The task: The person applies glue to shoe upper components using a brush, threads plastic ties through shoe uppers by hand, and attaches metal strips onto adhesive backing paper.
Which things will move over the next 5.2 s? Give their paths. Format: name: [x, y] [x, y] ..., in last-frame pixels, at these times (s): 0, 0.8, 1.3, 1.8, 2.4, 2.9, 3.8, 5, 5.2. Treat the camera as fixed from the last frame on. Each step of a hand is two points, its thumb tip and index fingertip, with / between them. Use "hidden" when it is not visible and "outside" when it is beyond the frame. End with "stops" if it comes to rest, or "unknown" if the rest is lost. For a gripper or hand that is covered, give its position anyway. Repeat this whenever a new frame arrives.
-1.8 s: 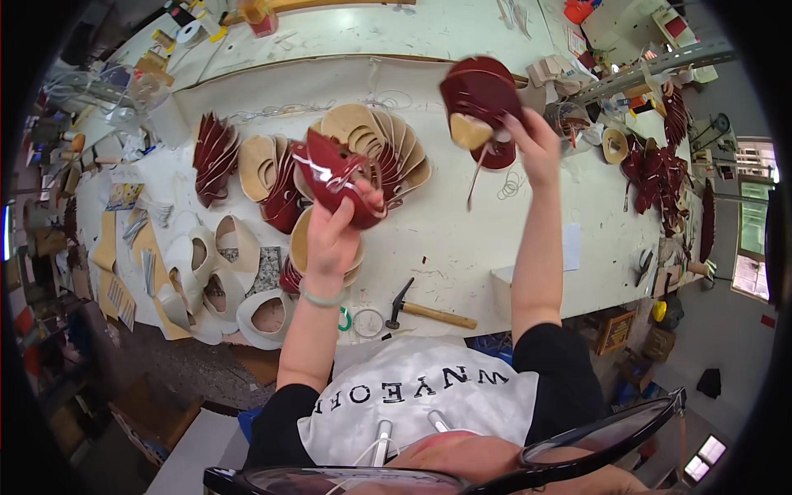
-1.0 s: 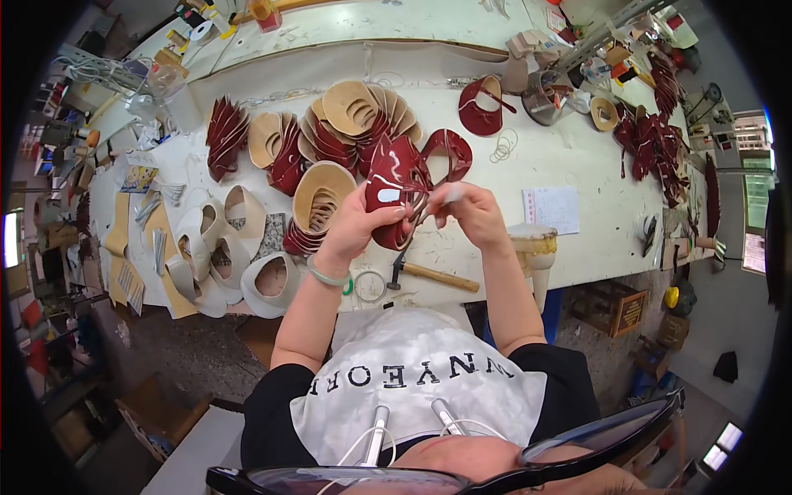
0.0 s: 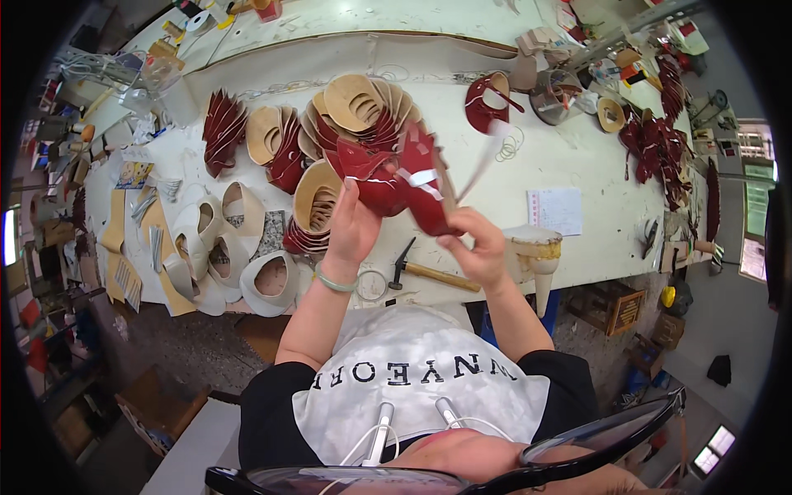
small stack of red shoe uppers: [369, 177] [413, 221] [396, 199] [388, 190] [406, 256] [409, 270] [432, 257] [410, 230] [410, 230]
single red shoe upper: [427, 183] [412, 227] hidden hidden hidden hidden hidden hidden hidden
single red shoe upper: [488, 103] [488, 103] [494, 99] [420, 161] [410, 280] [407, 299] hidden hidden hidden
left hand: [349, 178]/[375, 160] [413, 255]/[421, 218] [389, 224]/[396, 199] [363, 178]/[391, 168] [405, 279]/[412, 241] [412, 296]/[416, 253] [412, 301]/[419, 279] [333, 419]/[308, 411] [359, 403]/[340, 402]
right hand: [437, 240]/[441, 226] [432, 232]/[428, 238] [467, 107]/[480, 101] [458, 188]/[460, 182] [446, 256]/[439, 265] [423, 281]/[436, 285] [441, 296]/[428, 263] [323, 377]/[324, 381] [311, 392]/[326, 410]

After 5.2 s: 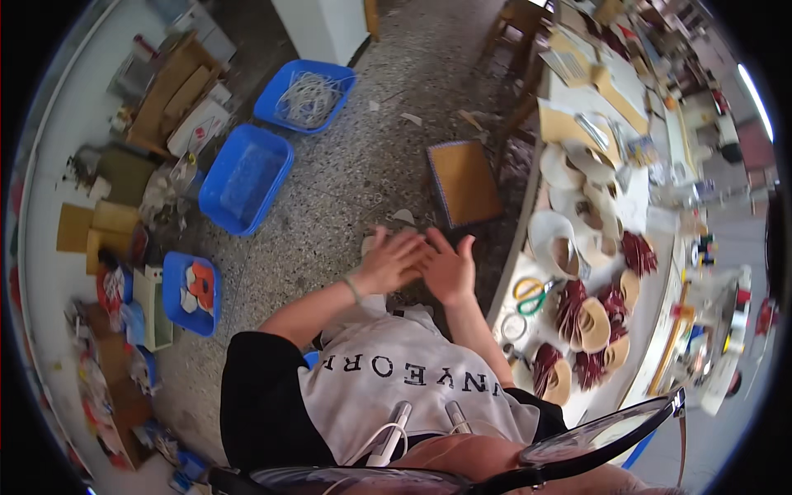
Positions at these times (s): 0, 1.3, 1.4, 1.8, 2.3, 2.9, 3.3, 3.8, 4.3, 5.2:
white plastic tie strip: hidden hidden hidden [335, 86] [313, 72] [319, 26] [381, 62] [409, 279] [475, 362] [567, 397]
left hand: [414, 271]/[424, 249] [303, 127]/[299, 130] [309, 114]/[303, 114] [301, 107]/[298, 106] [307, 76]/[318, 76] [323, 1]/outside outside [497, 148]/[492, 169] [527, 202]/[528, 214] [569, 385]/[567, 384]
right hand: [473, 239]/[428, 232] [343, 88]/[346, 87] [340, 85]/[341, 84] [336, 84]/[336, 85] [323, 65]/[319, 66] [302, 57]/[310, 56] [342, 145]/[366, 151] [323, 407]/[330, 404] outside [566, 392]/[572, 383]

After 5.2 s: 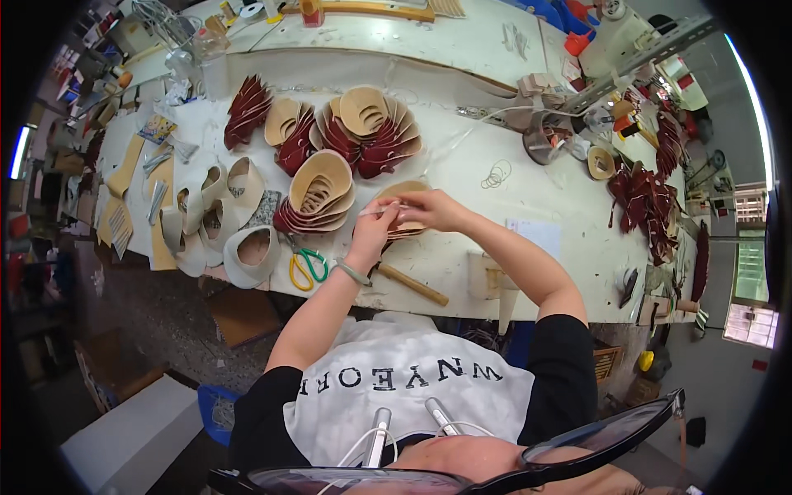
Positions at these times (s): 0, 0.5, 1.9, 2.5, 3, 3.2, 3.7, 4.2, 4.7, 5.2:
small stack of red shoe uppers: [403, 208] [403, 208] [437, 205] stops
stack of red tan-lined shoe uppers: [317, 193] [317, 193] [320, 188] [352, 220] [366, 215] [361, 222] [374, 212] [359, 213] stops
stack of red tan-lined shoe uppers: [291, 132] [291, 132] [291, 132] [291, 132] [291, 132] [291, 132] [291, 132] [291, 132] [290, 136] [337, 155]
white plastic tie strip: [415, 200] hidden [501, 146] [517, 156] [504, 167] [501, 163] [343, 202] [346, 168] [318, 162] [315, 177]
left hand: [396, 206]/[398, 201] [354, 232]/[363, 231] [285, 214]/[273, 200] [303, 222]/[307, 218] [331, 225]/[339, 224] [329, 230]/[336, 227] [345, 206]/[347, 202] [336, 174]/[338, 167] [291, 144]/[300, 141] [317, 193]/[300, 160]
right hand: [402, 216]/[394, 200] [390, 229]/[397, 225] [312, 201]/[316, 200] [335, 227]/[337, 225] [354, 226]/[352, 222] [349, 230]/[350, 226] [373, 223]/[375, 216] [335, 186]/[341, 168] [319, 173]/[314, 171] [319, 168]/[323, 151]

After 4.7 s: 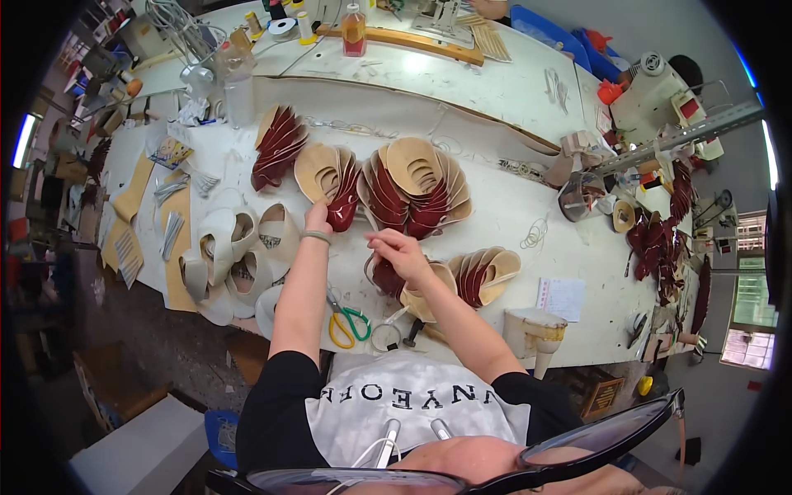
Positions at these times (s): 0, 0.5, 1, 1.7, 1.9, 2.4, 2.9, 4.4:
stack of red tan-lined shoe uppers: [328, 183] [400, 229] [416, 273] [446, 247] [437, 263] [410, 251] [398, 238] [429, 248]
stack of red tan-lined shoe uppers: [390, 186] [390, 186] [390, 186] [390, 186] [390, 186] [390, 172] [326, 161] hidden
white plastic tie strip: [372, 230] [375, 251] [378, 277] [424, 258] [440, 252] [432, 253] [392, 219] hidden
left hand: [329, 192]/[337, 188] [377, 269]/[364, 238] [374, 284]/[378, 276] [409, 275]/[407, 274] [429, 265]/[428, 263] [380, 178]/[346, 184] [318, 186]/[299, 171] [462, 314]/[477, 313]
right hand: [375, 243]/[368, 238] [376, 238]/[380, 218] [420, 261]/[409, 248] [465, 310]/[460, 307] [470, 313]/[483, 294] [430, 265]/[415, 263] [401, 231]/[398, 232] [445, 315]/[448, 293]

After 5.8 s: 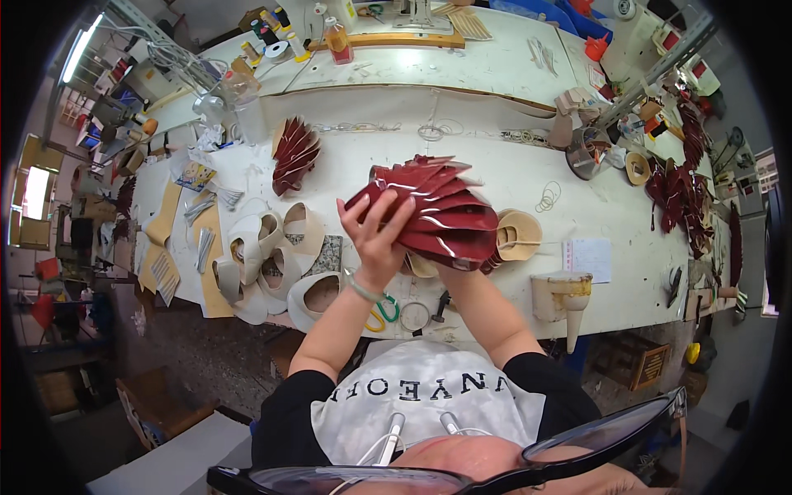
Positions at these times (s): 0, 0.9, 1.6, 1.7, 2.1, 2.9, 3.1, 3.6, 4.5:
small stack of red shoe uppers: [514, 238] [514, 238] [514, 238] [514, 238] [514, 238] [514, 238] [514, 238] [514, 238] [491, 236]
stack of red tan-lined shoe uppers: [431, 213] [436, 269] [380, 194] [374, 192] [404, 197] hidden hidden hidden hidden
stack of red tan-lined shoe uppers: [295, 155] [295, 155] [295, 155] [295, 155] [312, 156] [370, 164] [381, 183] [406, 221] [352, 197]
white plastic tie strip: hidden hidden [380, 206] [390, 191] [406, 224] hidden hidden hidden [278, 188]
left hand: [397, 221]/[407, 201] [393, 282]/[398, 273] [379, 186]/[384, 180] [328, 153]/[330, 149] [280, 156]/[293, 173] [326, 188]/[320, 160] [347, 237]/[338, 223] [347, 242]/[345, 233] [272, 178]/[279, 174]
right hand: [425, 190]/[406, 177] [442, 233]/[426, 219] [383, 215]/[379, 196] [389, 209]/[384, 200] [410, 231]/[402, 220] [341, 165]/[336, 148] [384, 176]/[374, 159] [392, 210]/[386, 189] [523, 208]/[518, 208]

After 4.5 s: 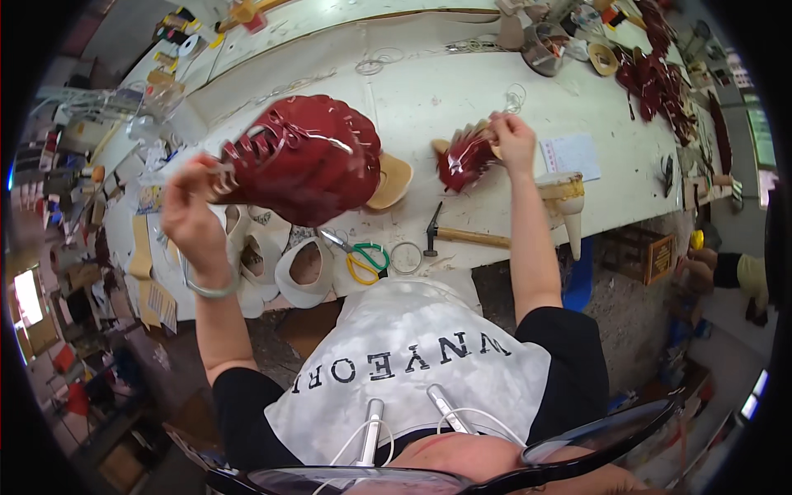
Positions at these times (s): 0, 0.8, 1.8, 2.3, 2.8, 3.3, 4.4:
small stack of red shoe uppers: [467, 157] [372, 168] [379, 189] [402, 178] [406, 150] [387, 187] [346, 244]
stack of red tan-lined shoe uppers: [297, 155] [263, 163] [279, 152] [281, 143] [270, 144] [277, 147] hidden
white plastic tie strip: [220, 173] [344, 132] [318, 88] [383, 177] [332, 160] [350, 145] [339, 206]
left hand: [203, 166]/[211, 159] [312, 135]/[324, 123] [346, 162]/[351, 166] [326, 161]/[335, 158] [321, 136]/[323, 138] [336, 164]/[335, 166] [309, 208]/[301, 213]
right hand: [495, 120]/[490, 122] [315, 189]/[311, 180] [310, 132]/[306, 127] [342, 143]/[326, 146] [354, 161]/[350, 154] [336, 121]/[331, 123] [363, 163]/[361, 160]

